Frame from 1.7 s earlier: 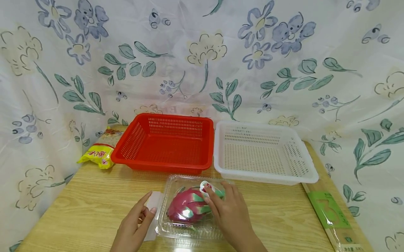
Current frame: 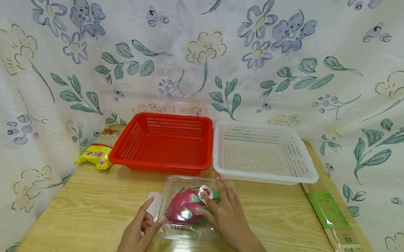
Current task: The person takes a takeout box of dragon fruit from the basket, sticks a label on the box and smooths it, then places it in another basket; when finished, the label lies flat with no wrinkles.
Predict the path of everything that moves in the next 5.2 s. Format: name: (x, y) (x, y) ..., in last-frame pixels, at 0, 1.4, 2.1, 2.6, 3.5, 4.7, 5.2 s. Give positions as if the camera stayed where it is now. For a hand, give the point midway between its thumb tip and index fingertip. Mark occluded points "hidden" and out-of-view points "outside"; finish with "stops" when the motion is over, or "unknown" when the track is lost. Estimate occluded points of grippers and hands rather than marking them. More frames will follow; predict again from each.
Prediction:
left hand: (155, 208) (161, 214) (164, 215) stops
right hand: (196, 203) (196, 195) (202, 197) (217, 196) (221, 216) (219, 212) (221, 212)

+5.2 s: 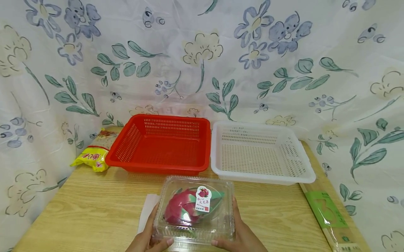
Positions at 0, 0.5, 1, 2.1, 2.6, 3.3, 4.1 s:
right hand: (219, 213) (221, 213) (220, 214) (221, 214) (222, 214) (224, 213) (228, 210)

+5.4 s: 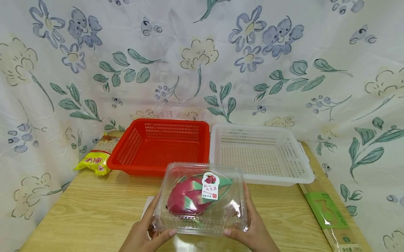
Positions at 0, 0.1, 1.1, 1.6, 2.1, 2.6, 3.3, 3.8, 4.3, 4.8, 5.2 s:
clear plastic takeout box with dragon fruit: (201, 199) (201, 198) (204, 192) (206, 189) (207, 187) (209, 185) (211, 183) (212, 181) (214, 179) (216, 178) (218, 177)
white dragon fruit label sticker: (210, 186) (210, 185) (213, 180) (215, 177) (216, 176) (218, 174) (220, 172) (220, 171) (222, 169) (225, 167) (227, 166)
left hand: (165, 208) (165, 208) (168, 201) (170, 199) (172, 198) (174, 196) (175, 194) (176, 192) (178, 190) stops
right hand: (231, 202) (231, 202) (232, 196) (234, 194) (235, 193) (237, 191) (239, 188) (240, 187) (242, 186) (245, 184) (246, 182)

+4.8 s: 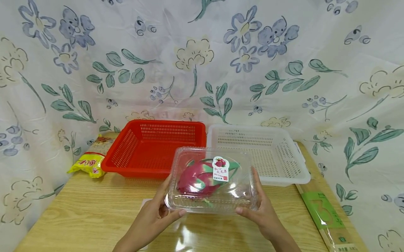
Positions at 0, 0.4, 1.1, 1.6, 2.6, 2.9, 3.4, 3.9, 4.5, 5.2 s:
clear plastic takeout box with dragon fruit: (212, 180) (214, 179) (219, 175) (221, 172) (222, 169) (222, 168) (224, 166) (227, 164) (226, 163) (228, 160)
white dragon fruit label sticker: (221, 169) (222, 168) (227, 164) (229, 161) (230, 158) (229, 157) (232, 155) (234, 153) (234, 152) (235, 149)
left hand: (175, 192) (176, 191) (180, 189) (181, 188) (179, 185) (180, 185) (183, 184) (185, 183) (187, 183) (193, 180)
right hand: (241, 185) (242, 183) (247, 180) (248, 177) (248, 174) (248, 174) (251, 171) (253, 169) (252, 167) (253, 163)

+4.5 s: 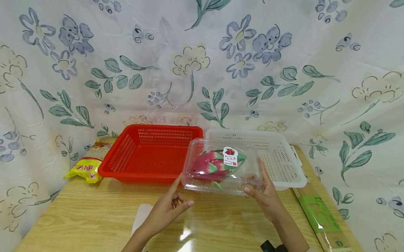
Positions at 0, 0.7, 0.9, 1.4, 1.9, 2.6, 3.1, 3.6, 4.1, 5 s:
clear plastic takeout box with dragon fruit: (223, 167) (225, 163) (225, 162) (227, 160) (231, 158) (235, 154) (239, 148) (243, 148) (243, 149) (240, 154)
white dragon fruit label sticker: (230, 156) (231, 153) (232, 151) (234, 150) (238, 147) (242, 144) (245, 139) (247, 138) (247, 140) (243, 145)
left hand: (183, 187) (190, 184) (191, 183) (195, 179) (202, 178) (211, 174) (209, 168) stops
right hand: (248, 171) (249, 167) (250, 165) (252, 164) (255, 162) (258, 157) (261, 151) (263, 149) (263, 148) (259, 151)

